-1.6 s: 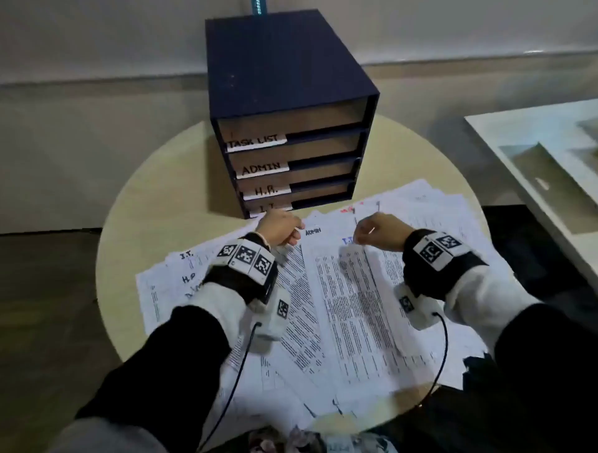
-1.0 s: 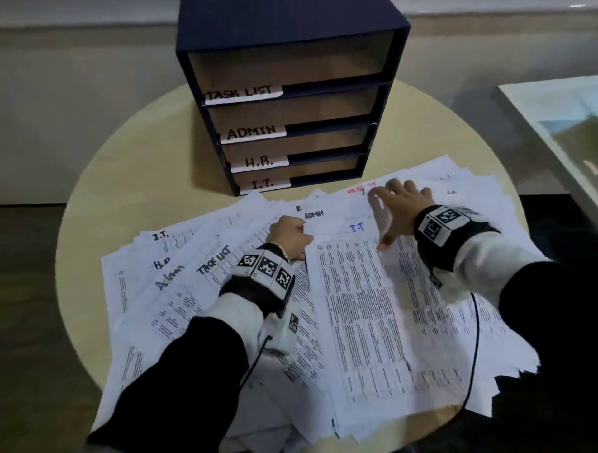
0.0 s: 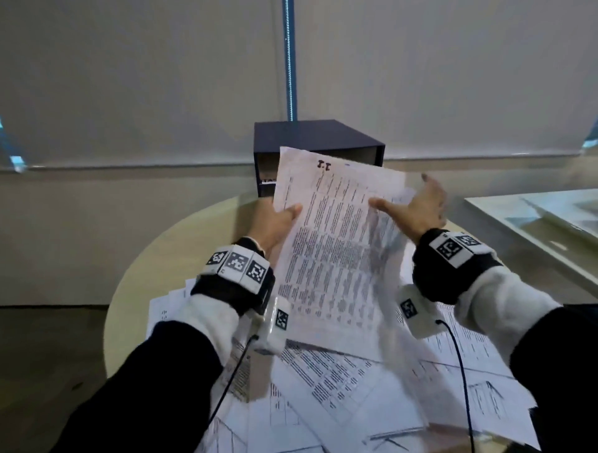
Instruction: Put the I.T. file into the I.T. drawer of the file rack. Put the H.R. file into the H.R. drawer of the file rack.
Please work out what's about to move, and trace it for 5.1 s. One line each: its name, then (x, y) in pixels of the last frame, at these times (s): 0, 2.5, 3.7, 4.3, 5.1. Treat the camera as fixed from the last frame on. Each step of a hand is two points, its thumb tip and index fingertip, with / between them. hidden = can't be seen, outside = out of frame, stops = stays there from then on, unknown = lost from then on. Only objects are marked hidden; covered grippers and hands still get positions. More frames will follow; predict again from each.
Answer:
printed sheets marked I.T.: (335, 252) (312, 241) hidden hidden hidden
left hand: (301, 205)/(300, 204) (283, 253)/(283, 261) (375, 242)/(367, 252) (412, 271)/(394, 264) (398, 250)/(399, 249)
right hand: (371, 199)/(424, 175) (340, 245)/(333, 243) (402, 243)/(393, 243) (452, 314)/(428, 282) (415, 243)/(423, 226)

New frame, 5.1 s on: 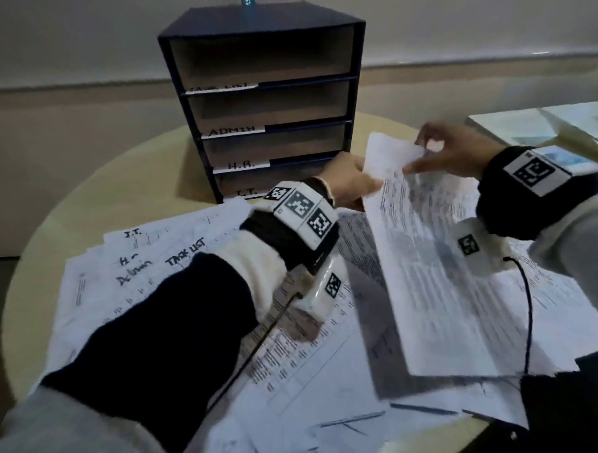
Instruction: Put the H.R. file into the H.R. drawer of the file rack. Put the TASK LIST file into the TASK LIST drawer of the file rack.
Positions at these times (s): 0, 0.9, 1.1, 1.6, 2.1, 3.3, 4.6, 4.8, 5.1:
printed sheets marked H.R.: (441, 262) (361, 340) (325, 312) (279, 219) (281, 175) (267, 145) (273, 142) stops
printed sheets marked TASK LIST: (192, 250) (192, 250) (192, 250) (192, 250) (192, 250) (192, 250) (301, 291) (295, 268) (292, 231)
left hand: (377, 183)/(380, 182) (234, 236)/(247, 224) (253, 213)/(262, 218) (233, 194)/(240, 193) (238, 169)/(241, 167) (257, 180)/(241, 162) (236, 196)/(232, 185) (213, 172)/(220, 179) (225, 176)/(223, 179)
right hand: (400, 173)/(414, 150) (311, 220)/(309, 224) (299, 198)/(291, 210) (313, 162)/(338, 142) (358, 182)/(352, 169) (309, 141)/(308, 134) (347, 227)/(349, 233) (352, 220)/(340, 217) (354, 195)/(343, 188)

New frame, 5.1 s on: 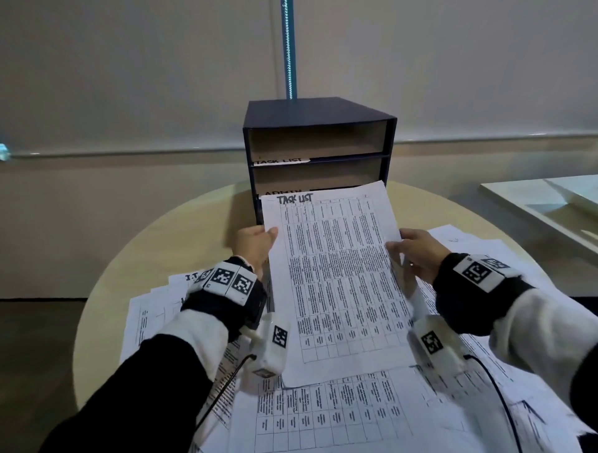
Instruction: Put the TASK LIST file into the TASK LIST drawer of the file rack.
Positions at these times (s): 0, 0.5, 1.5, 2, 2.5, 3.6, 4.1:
printed sheets marked TASK LIST: (336, 280) (334, 250) (315, 159) (310, 143) (303, 145) (312, 144) (312, 144)
printed sheets marked H.R.: (332, 416) (332, 416) (332, 416) (332, 416) (332, 416) (332, 416) (424, 376)
left hand: (278, 230)/(274, 233) (266, 192)/(266, 196) (271, 186)/(280, 187) (283, 162)/(273, 161) (305, 176)/(279, 165) (295, 282)/(294, 266) (314, 263)/(312, 261)
right hand: (391, 250)/(379, 244) (385, 240)/(375, 240) (372, 171)/(366, 170) (348, 147)/(343, 146) (341, 139)/(342, 138) (365, 314)/(359, 279) (414, 291)/(408, 278)

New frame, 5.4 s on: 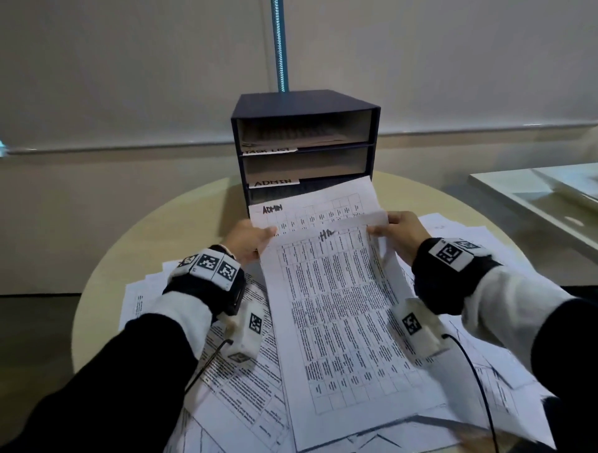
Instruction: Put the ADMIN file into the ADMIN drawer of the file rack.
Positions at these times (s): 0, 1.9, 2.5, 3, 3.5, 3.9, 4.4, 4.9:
printed sheets marked H.R.: (344, 322) (318, 240) (305, 197) stops
printed sheets marked ADMIN: (316, 205) (330, 321) (330, 321) (330, 321) (330, 321) (330, 321) (320, 320) (360, 364)
left hand: (286, 225)/(268, 228) (262, 211)/(261, 213) (266, 215)/(271, 214) (287, 213)/(274, 216) (293, 217)/(274, 211) (268, 233)/(260, 238) (257, 257)/(262, 247) (220, 272)/(237, 267)
right hand: (368, 233)/(365, 224) (360, 255)/(346, 247) (342, 198)/(342, 194) (335, 193)/(334, 193) (324, 193)/(328, 196) (314, 233)/(315, 238) (320, 296)/(317, 278) (304, 295)/(301, 270)

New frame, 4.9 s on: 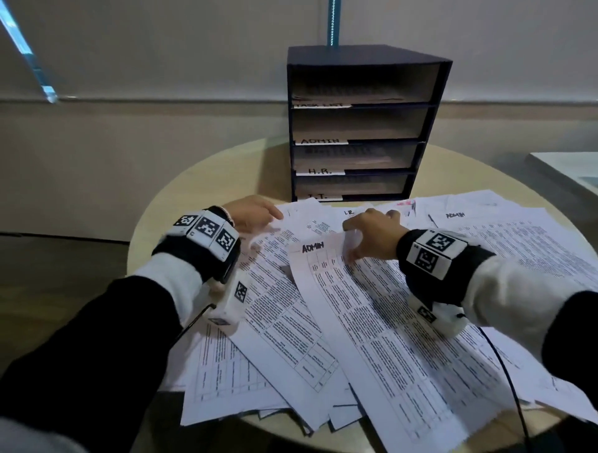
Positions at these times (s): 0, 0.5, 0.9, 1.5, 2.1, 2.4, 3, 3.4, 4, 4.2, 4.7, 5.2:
printed sheets marked ADMIN: (388, 332) (396, 341) (387, 337) (381, 288) (380, 227) (384, 126) (369, 166) (360, 204) (368, 141) (354, 131) (348, 125) (346, 123)
left hand: (265, 224)/(280, 222) (249, 247)/(239, 249) (309, 204)/(307, 211) (296, 190)/(300, 188) (344, 172)/(345, 167) (338, 86)/(339, 81) (318, 134)/(320, 132) (309, 181)/(313, 180) (330, 148)/(332, 145) (313, 144)/(315, 144) (330, 137)/(318, 145) (335, 145)/(321, 142)
right hand: (346, 256)/(343, 232) (349, 258)/(350, 255) (346, 245)/(339, 233) (387, 207)/(391, 201) (401, 141)/(421, 117) (433, 108)/(466, 97) (438, 128)/(445, 112) (422, 187)/(420, 165) (413, 158)/(409, 151) (404, 134)/(401, 134) (386, 124)/(388, 124) (383, 133)/(384, 138)

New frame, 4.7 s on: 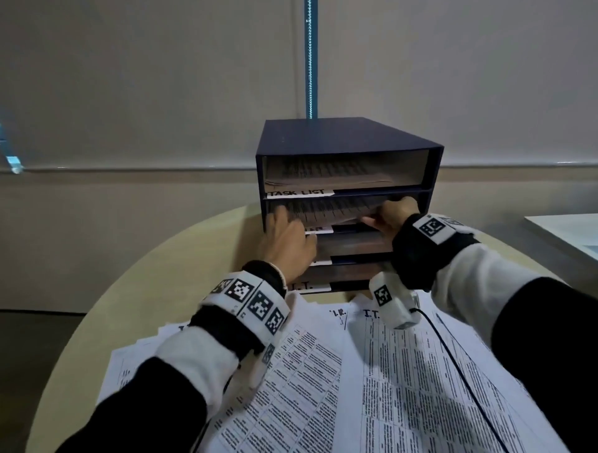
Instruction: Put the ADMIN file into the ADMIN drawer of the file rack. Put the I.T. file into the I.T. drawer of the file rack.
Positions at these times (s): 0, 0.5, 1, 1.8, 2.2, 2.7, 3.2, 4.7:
printed sheet marked ADMIN: (548, 411) (548, 411) (548, 411) (568, 448) (485, 419) (376, 337) (351, 277) (331, 210)
left hand: (310, 230)/(298, 235) (317, 235)/(301, 228) (344, 271)/(328, 270) (367, 316)/(378, 301) (362, 314)/(349, 342) (309, 289)/(319, 287) (286, 241)/(292, 239) (319, 234)/(300, 226)
right hand: (374, 207)/(376, 203) (372, 215)/(373, 223) (443, 277)/(440, 284) (470, 354)/(456, 311) (415, 298)/(403, 307) (378, 246)/(398, 220) (418, 297)/(412, 298) (373, 208)/(373, 212)

